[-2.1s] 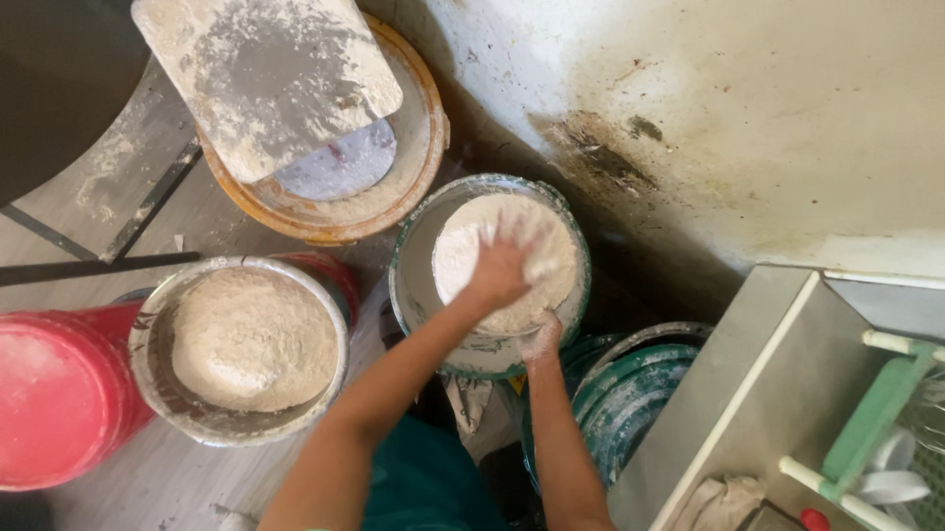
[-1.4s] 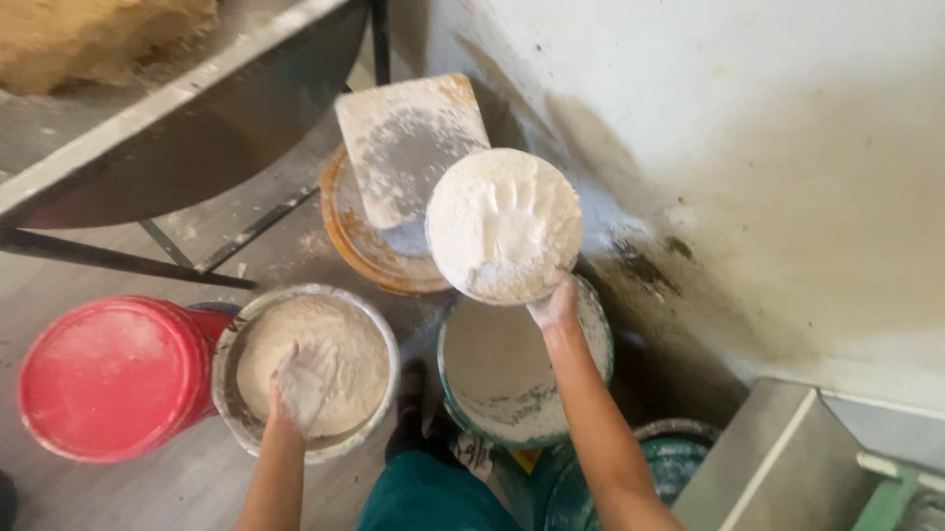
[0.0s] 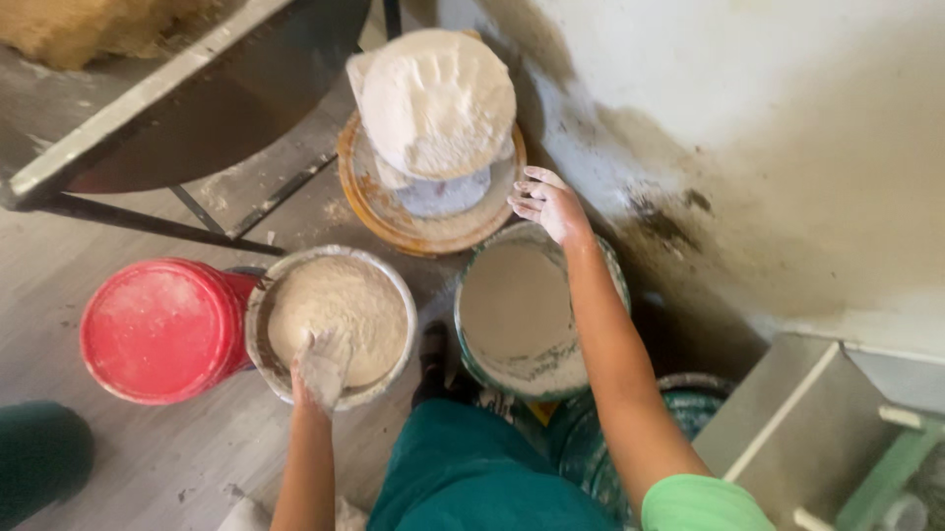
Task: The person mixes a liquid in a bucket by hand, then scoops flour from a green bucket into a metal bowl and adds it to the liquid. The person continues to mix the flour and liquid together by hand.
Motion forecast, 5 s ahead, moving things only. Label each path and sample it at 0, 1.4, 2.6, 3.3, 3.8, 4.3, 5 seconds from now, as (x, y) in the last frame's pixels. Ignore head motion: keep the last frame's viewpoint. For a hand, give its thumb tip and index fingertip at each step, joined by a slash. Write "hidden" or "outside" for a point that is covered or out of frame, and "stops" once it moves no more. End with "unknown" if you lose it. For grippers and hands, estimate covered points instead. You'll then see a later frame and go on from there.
left hand: (307, 335)/(322, 327) (229, 364)/(261, 348) (440, 80)/(419, 48) (465, 44)/(459, 26) (518, 96)/(513, 83) (559, 243)/(565, 247) (561, 289)/(559, 285)
right hand: (536, 191)/(530, 175) (623, 380)/(618, 360) (503, 84)/(502, 62) (480, 35)/(473, 29) (532, 87)/(524, 79) (576, 247)/(567, 243) (610, 296)/(611, 289)

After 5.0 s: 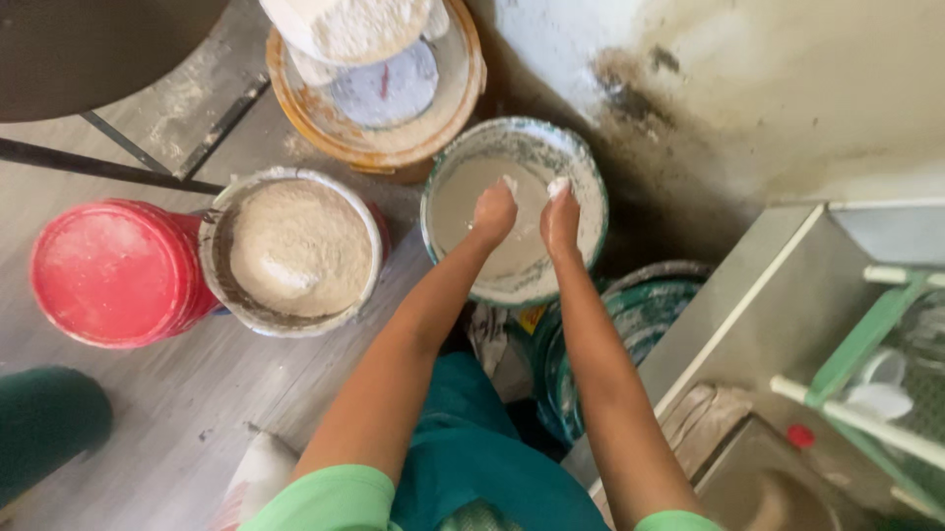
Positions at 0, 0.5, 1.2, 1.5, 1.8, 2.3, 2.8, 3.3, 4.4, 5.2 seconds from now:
green bucket lid: (638, 361) (638, 361) (638, 361) (638, 361) (638, 361) (638, 361) (638, 361) (638, 361) (592, 354) (491, 221)
left hand: (503, 197)/(501, 193) (526, 196)/(521, 202) (531, 217)/(538, 206) (521, 198)/(529, 196) (499, 205)/(512, 209) (517, 232)/(526, 221) (500, 216)/(507, 188) (505, 222)/(513, 210) (328, 297)/(337, 274) (302, 292)/(309, 275)
right hand: (552, 196)/(552, 189) (557, 210)/(562, 216) (547, 198)/(533, 188) (536, 215)/(515, 207) (513, 216)/(497, 208) (521, 220)/(500, 211) (534, 242)/(555, 232) (544, 374)/(548, 361) (547, 412)/(557, 398) (481, 299)/(484, 283)

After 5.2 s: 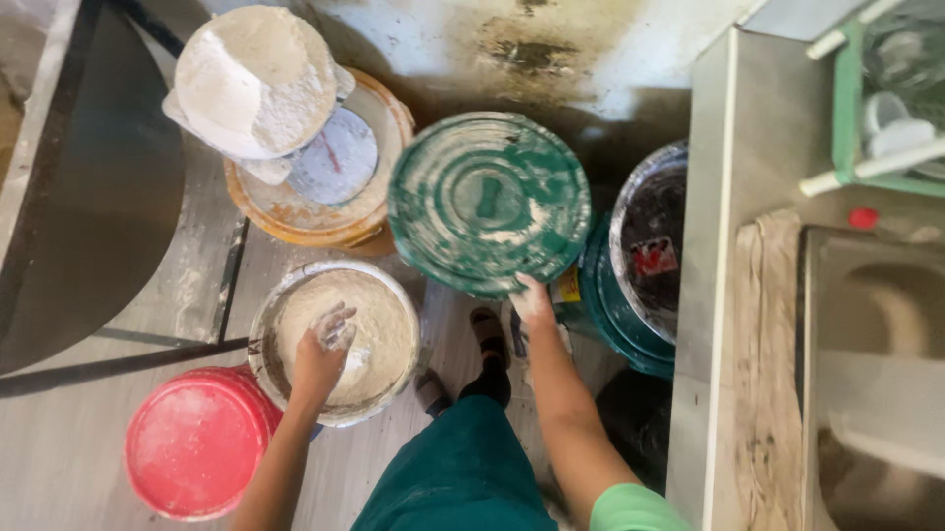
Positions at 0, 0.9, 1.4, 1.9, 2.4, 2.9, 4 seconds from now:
green bucket lid: (489, 204) (522, 176) (512, 179) stops
large metal bowl of beige flour: (334, 342) (334, 342) (334, 342) (334, 342) (334, 342) (334, 342) (370, 355)
left hand: (352, 331)/(351, 314) (524, 210)/(518, 211) (473, 246)/(467, 234) (384, 367)/(376, 358) (301, 437)/(293, 435) (352, 377)/(345, 376) (418, 408)/(435, 395)
right hand: (517, 268)/(513, 255) (560, 201)/(568, 186) (548, 225)/(553, 219) (533, 256)/(542, 248) (405, 264)/(410, 253) (335, 327)/(329, 328) (287, 349)/(287, 335)

